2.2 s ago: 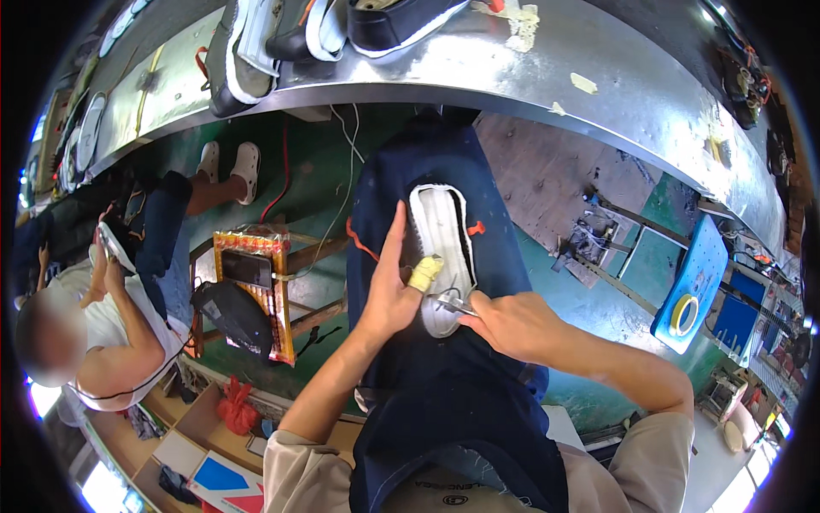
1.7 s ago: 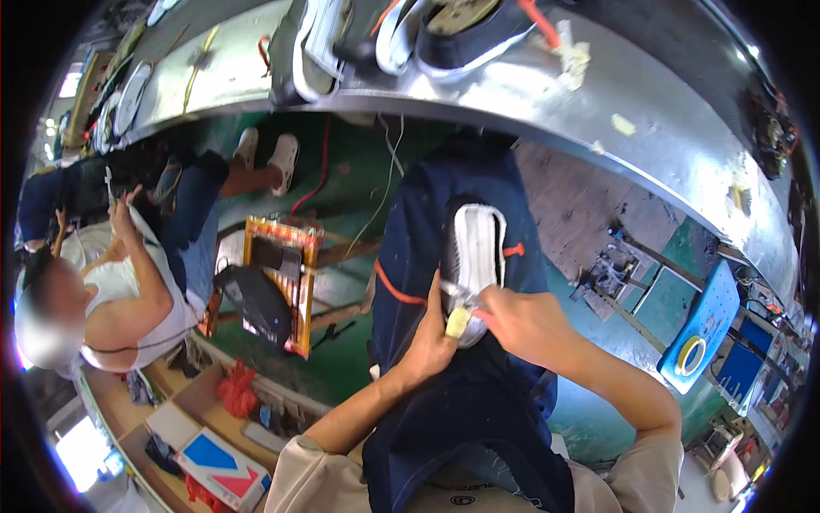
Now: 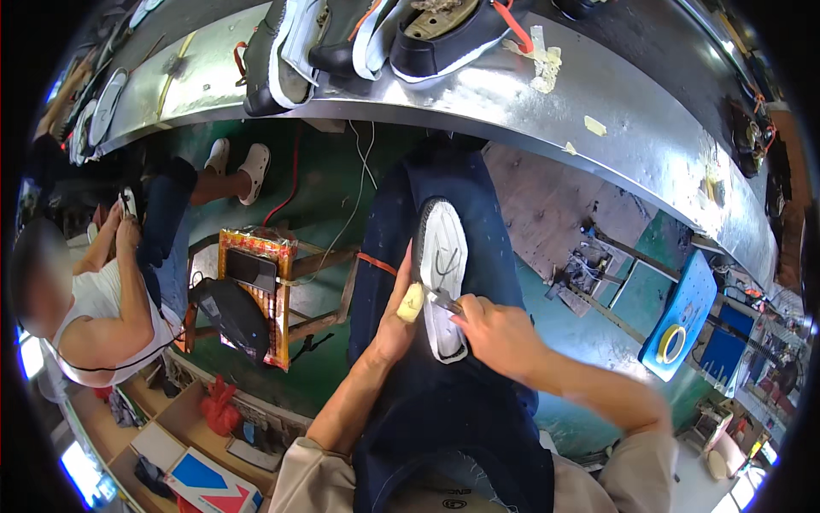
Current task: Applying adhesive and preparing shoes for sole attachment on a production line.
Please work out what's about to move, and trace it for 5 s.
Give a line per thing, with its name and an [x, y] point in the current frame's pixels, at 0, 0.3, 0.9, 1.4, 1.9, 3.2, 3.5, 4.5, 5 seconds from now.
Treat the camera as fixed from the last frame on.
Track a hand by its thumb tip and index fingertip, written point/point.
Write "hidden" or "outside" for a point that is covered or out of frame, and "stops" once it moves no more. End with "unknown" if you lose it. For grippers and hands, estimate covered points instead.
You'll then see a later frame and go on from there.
metal lasting pliers: [446, 303] [453, 299] [487, 307] [451, 291] [484, 238] [613, 136] stops
black shoe with red-orange laces: [442, 280] [430, 280] [435, 281] [437, 284] [440, 283] [420, 281] stops
left hand: [412, 286]/[411, 249] [419, 292]/[404, 251] [450, 329]/[389, 254] [418, 270]/[418, 249] [437, 272]/[415, 237] [423, 275]/[442, 267] [365, 212]/[365, 233] [406, 314]/[415, 311] [412, 311]/[420, 302]
right hand: [459, 321]/[469, 313] [457, 325]/[468, 323] [491, 327]/[501, 328] [451, 305]/[458, 317] [492, 257]/[510, 250] [446, 292]/[458, 280] [459, 283]/[475, 269] [433, 293]/[438, 275] [424, 294]/[433, 279]

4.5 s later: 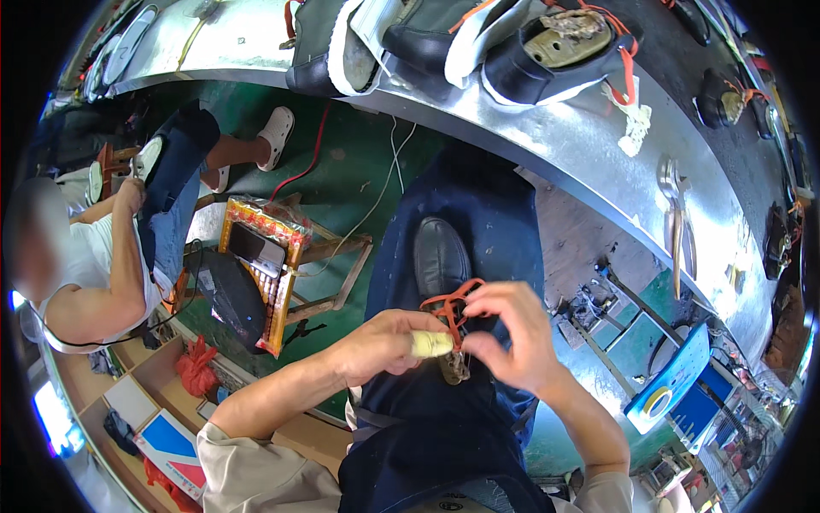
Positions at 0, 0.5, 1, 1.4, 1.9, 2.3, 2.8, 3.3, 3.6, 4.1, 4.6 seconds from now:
black shoe with red-orange laces: [445, 295] [445, 292] [450, 296] [468, 297] [470, 282] [469, 269] [506, 323] [722, 201] [720, 100] [729, 121] [729, 121]
black shoe with red-orange laces: hidden hidden hidden hidden hidden hidden hidden [723, 42] [723, 42] [699, 23] [697, 4]
left hand: [426, 338]/[435, 335] [434, 338]/[444, 330] [416, 322]/[414, 303] [452, 283]/[431, 242] [446, 258]/[454, 232] [439, 247]/[456, 225] [474, 286]/[504, 264] [716, 255]/[774, 151] unknown
right hand: [462, 326]/[471, 309] [453, 325]/[464, 310] [491, 330]/[503, 326] [503, 335]/[497, 325] [495, 274]/[460, 262] [496, 273]/[466, 260] [566, 338]/[501, 305] [699, 224]/[668, 201] [720, 121]/[729, 126] [711, 67]/[724, 59] unknown

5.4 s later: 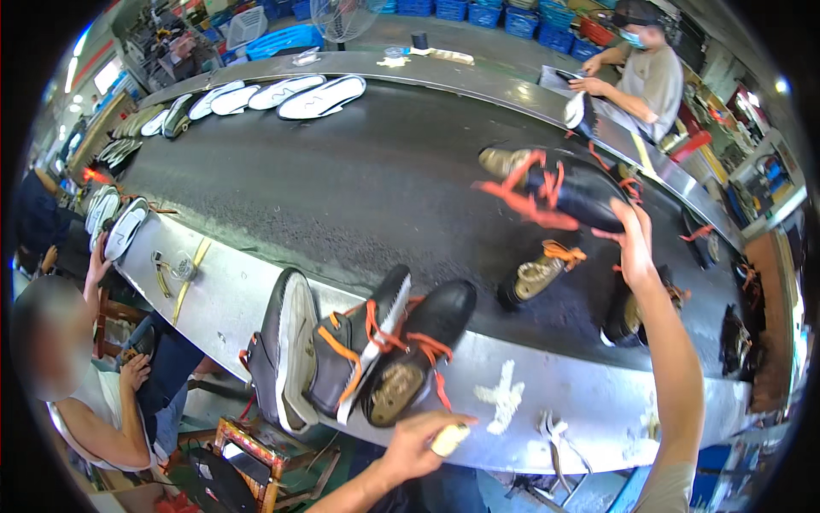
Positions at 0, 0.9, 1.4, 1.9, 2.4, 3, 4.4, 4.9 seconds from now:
metal lasting pliers: [556, 444] [533, 455] [434, 508] [429, 503] [440, 494] outside outside [413, 512]
black shoe with red-orange laces: [561, 186] [406, 511] [411, 512] outside outside outside [399, 498] [411, 512]
left hand: [452, 438]/[463, 421] [410, 486]/[401, 451] [404, 489]/[405, 463] [399, 488]/[404, 467] [397, 482]/[412, 466] [395, 487]/[402, 464] [387, 511]/[385, 489] [383, 499]/[384, 475]
right hand: [610, 197]/[599, 202] [518, 472]/[511, 464] [433, 509]/[417, 512] [423, 511]/outside [428, 512]/[438, 508] outside outside outside

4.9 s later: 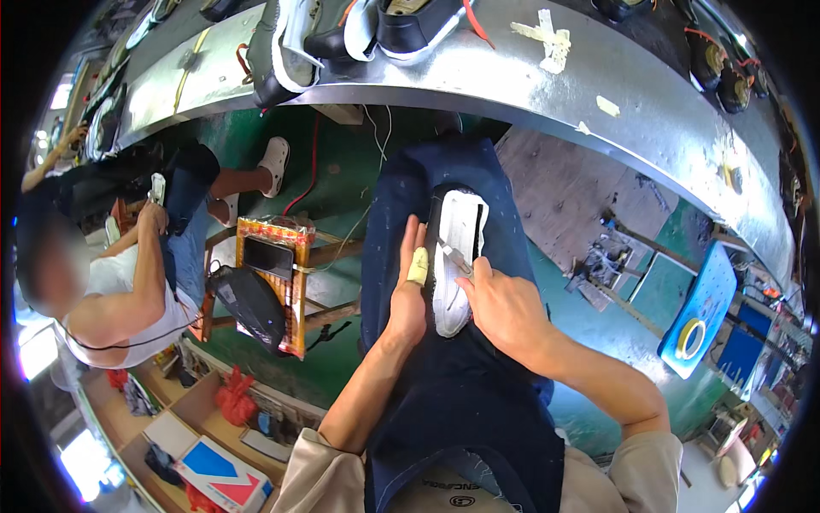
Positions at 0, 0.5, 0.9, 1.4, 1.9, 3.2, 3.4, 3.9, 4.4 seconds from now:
metal lasting pliers: [460, 264] [451, 242] [452, 261] [492, 203] [487, 270] [438, 233] [488, 289] [464, 267] [451, 281]
black shoe with red-orange laces: [456, 260] [450, 260] [454, 265] [435, 286] [413, 259] [469, 259] [467, 255] [460, 258] [447, 265]
left hand: [419, 250]/[419, 220] [436, 263]/[417, 216] [448, 291]/[424, 223] [429, 297]/[437, 238] [368, 228]/[379, 212] [433, 241]/[439, 214] [427, 238]/[436, 211] [426, 243]/[427, 212] [427, 266]/[415, 228]
right hand: [460, 286]/[480, 285] [458, 269]/[473, 261] [463, 280]/[482, 274] [472, 263]/[501, 224] [476, 305]/[482, 279] [444, 268]/[467, 259] [479, 293]/[479, 301] [498, 292]/[502, 282] [452, 303]/[475, 299]

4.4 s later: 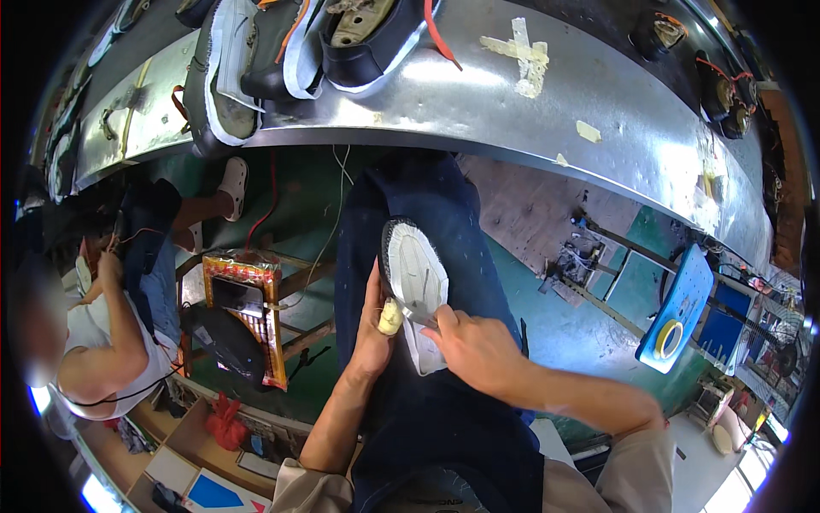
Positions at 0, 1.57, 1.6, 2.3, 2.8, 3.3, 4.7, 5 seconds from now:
metal lasting pliers: [423, 319] [459, 296] [476, 283] [609, 137] stops
left hand: [397, 301]/[380, 259] [400, 267]/[396, 240] [401, 267]/[394, 241] [403, 257]/[410, 224] [386, 265]/[396, 220] [429, 322]/[456, 304] [401, 331]/[406, 312] [401, 322]/[411, 317]
right hand: [426, 337]/[448, 330] [456, 306]/[462, 307] [472, 293]/[477, 295] [434, 346]/[460, 302] [455, 362]/[466, 352] [460, 318]/[462, 309] [429, 317]/[433, 304] [421, 326]/[429, 306]

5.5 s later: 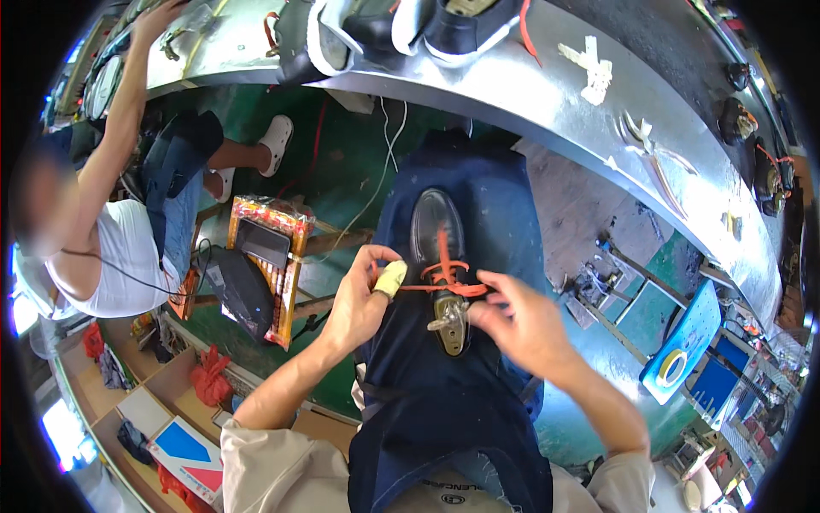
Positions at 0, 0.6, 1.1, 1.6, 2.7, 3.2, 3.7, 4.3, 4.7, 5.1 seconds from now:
metal lasting pliers: [653, 156] [653, 156] [653, 156] [653, 156] [642, 173] [526, 264] [494, 258] [498, 232] [460, 307] [477, 299]
black shoe with red-orange laces: [442, 269] [454, 259] [462, 260] [480, 262] [685, 45] stops
dark gray shoe with white lining: [315, 40] [315, 40] [315, 40] [315, 40] [101, 134] [465, 267] [470, 276] [468, 275] [467, 269] [463, 265]
left hand: [397, 275]/[395, 260] [414, 226]/[417, 202] [424, 244]/[421, 206] [444, 249]/[439, 206] [145, 144]/[70, 153] [468, 239]/[457, 186] [458, 241]/[464, 197] [453, 230]/[468, 196] [448, 204]/[471, 186] [426, 290]/[431, 264]
right hand: [464, 326]/[492, 275] [489, 253]/[462, 240] [475, 248]/[445, 243] [457, 307]/[465, 267] [634, 174]/[646, 148] [524, 280]/[506, 265] [485, 277]/[494, 272] [483, 263]/[500, 259] [478, 320]/[486, 312] [509, 307]/[510, 299]

